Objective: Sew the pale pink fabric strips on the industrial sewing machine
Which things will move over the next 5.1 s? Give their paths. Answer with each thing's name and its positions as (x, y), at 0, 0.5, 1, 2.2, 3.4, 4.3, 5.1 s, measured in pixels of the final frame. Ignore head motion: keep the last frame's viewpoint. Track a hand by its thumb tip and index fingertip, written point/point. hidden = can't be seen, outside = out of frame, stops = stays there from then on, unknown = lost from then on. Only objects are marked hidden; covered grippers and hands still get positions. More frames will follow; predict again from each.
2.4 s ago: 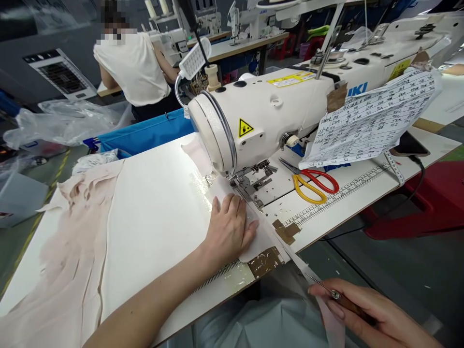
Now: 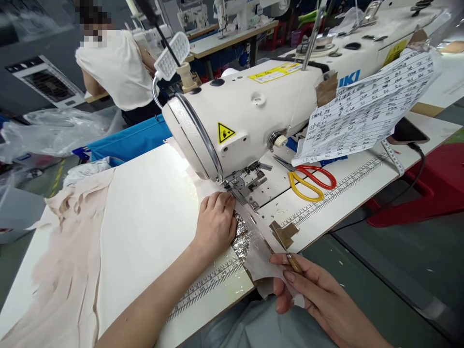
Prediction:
wooden-handled awl: (293, 261) (322, 276) (330, 274) (249, 210) (244, 209) (328, 294) (302, 275)
pale pink fabric strip: (257, 244) (262, 238) (267, 237) (245, 234) (242, 230) (271, 240) (271, 246)
left hand: (230, 213)/(235, 199) (237, 222)/(239, 203) (236, 217)/(238, 200) (229, 194)/(228, 198) (225, 196)/(226, 198) (228, 215)/(237, 199) (225, 210)/(235, 198)
right hand: (284, 266)/(269, 262) (311, 274)/(297, 277) (316, 272)/(300, 263) (253, 215)/(245, 207) (252, 213)/(245, 204) (332, 297)/(308, 289) (302, 283)/(286, 287)

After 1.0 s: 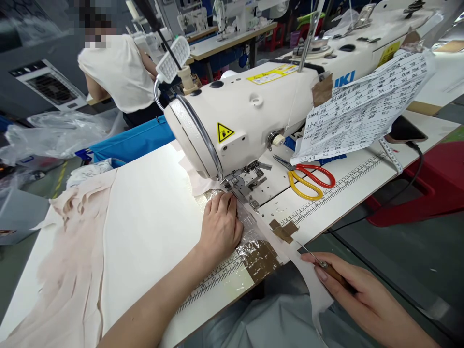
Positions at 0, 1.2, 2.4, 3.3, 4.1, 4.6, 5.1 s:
wooden-handled awl: (330, 271) (250, 209) (245, 208) (327, 290) (302, 272) (295, 251) (282, 241)
pale pink fabric strip: (267, 235) (246, 233) (242, 229) (271, 238) (271, 244) (269, 242) (264, 234)
left hand: (236, 215)/(238, 199) (229, 194)/(228, 197) (226, 195)/(227, 197) (229, 214)/(238, 199) (226, 209)/(235, 197) (226, 209)/(235, 197) (226, 208)/(239, 199)
right hand: (315, 269)/(300, 261) (253, 214)/(246, 207) (253, 212)/(245, 203) (332, 294)/(308, 286) (302, 279)/(286, 284) (290, 253)/(277, 247) (281, 243)/(268, 236)

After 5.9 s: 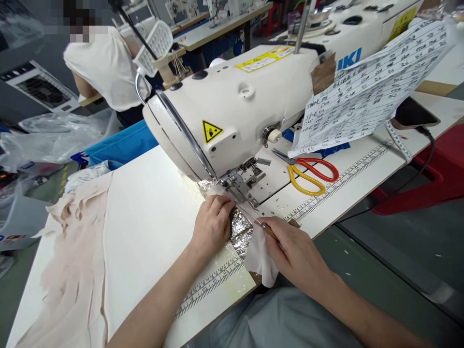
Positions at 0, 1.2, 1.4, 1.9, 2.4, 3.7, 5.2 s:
wooden-handled awl: (265, 227) (253, 244) (257, 213) (244, 201) (242, 203) (242, 203) (281, 246)
pale pink fabric strip: (255, 242) (233, 235) (236, 228) (232, 222) (232, 223) (231, 225) (258, 246)
left hand: (225, 209)/(238, 202) (223, 191)/(224, 194) (221, 195)/(224, 197) (221, 195)/(225, 195) (221, 195)/(226, 195) (223, 192)/(223, 194) (233, 212)/(235, 196)
right hand: (270, 231)/(255, 223) (254, 248)/(243, 238) (261, 217)/(253, 209) (249, 211)/(244, 205) (250, 211)/(244, 204) (251, 210)/(244, 206) (298, 250)/(277, 241)

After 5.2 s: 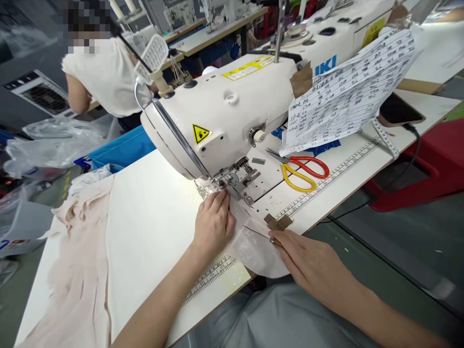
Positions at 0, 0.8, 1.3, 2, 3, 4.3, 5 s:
wooden-handled awl: (274, 241) (262, 228) (254, 227) (245, 219) (276, 219) (271, 218) (232, 207)
pale pink fabric strip: (252, 242) (252, 238) (250, 240) (237, 231) (243, 214) (202, 189) (196, 181)
left hand: (229, 210)/(231, 195) (234, 216)/(233, 196) (237, 220)/(238, 200) (220, 208)/(226, 192) (235, 218)/(234, 200) (235, 213)/(231, 197) (223, 207)/(228, 194)
right hand: (289, 244)/(270, 236) (276, 232)/(262, 227) (270, 232)/(258, 229) (258, 225)/(249, 224) (276, 222)/(268, 220) (271, 223)/(264, 206) (236, 219)/(233, 216)

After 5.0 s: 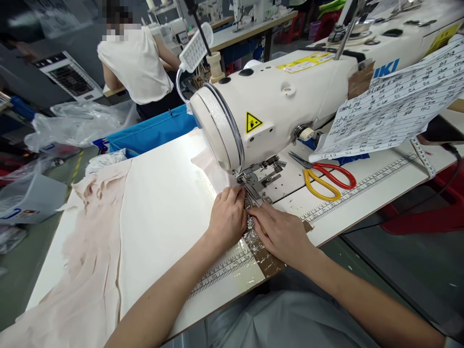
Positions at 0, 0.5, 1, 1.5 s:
wooden-handled awl: (252, 205) (252, 204) (252, 213) (252, 224)
left hand: (241, 204)/(246, 191) (237, 201)/(242, 188) (171, 274)/(179, 258) (70, 329)/(83, 322)
right hand: (256, 217)/(252, 214) (255, 217)/(250, 212) (253, 233)/(236, 214) (251, 230)/(247, 222)

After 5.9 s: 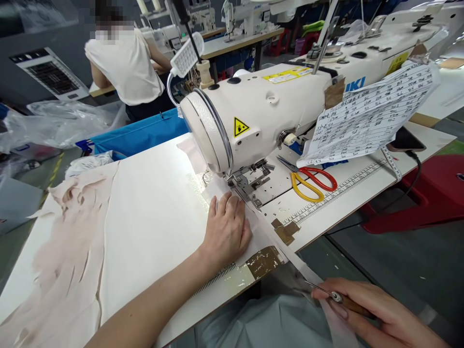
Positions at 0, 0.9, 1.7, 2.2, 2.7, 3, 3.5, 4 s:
wooden-handled awl: (342, 300) (301, 260) (301, 263) (301, 265) (310, 269) (319, 271) (330, 280) (310, 325)
pale pink fabric strip: (268, 235) (265, 233) (262, 238) (264, 240) (266, 237) (267, 237) (272, 239) (259, 245)
left hand: (246, 219)/(244, 203) (247, 216)/(243, 200) (231, 208)/(236, 197) (229, 204)/(235, 194) (232, 209)/(239, 195) (236, 214)/(241, 199) (237, 214)/(242, 198) (230, 197)/(235, 195)
right hand: (332, 303)/(314, 291) (294, 263)/(277, 257) unknown

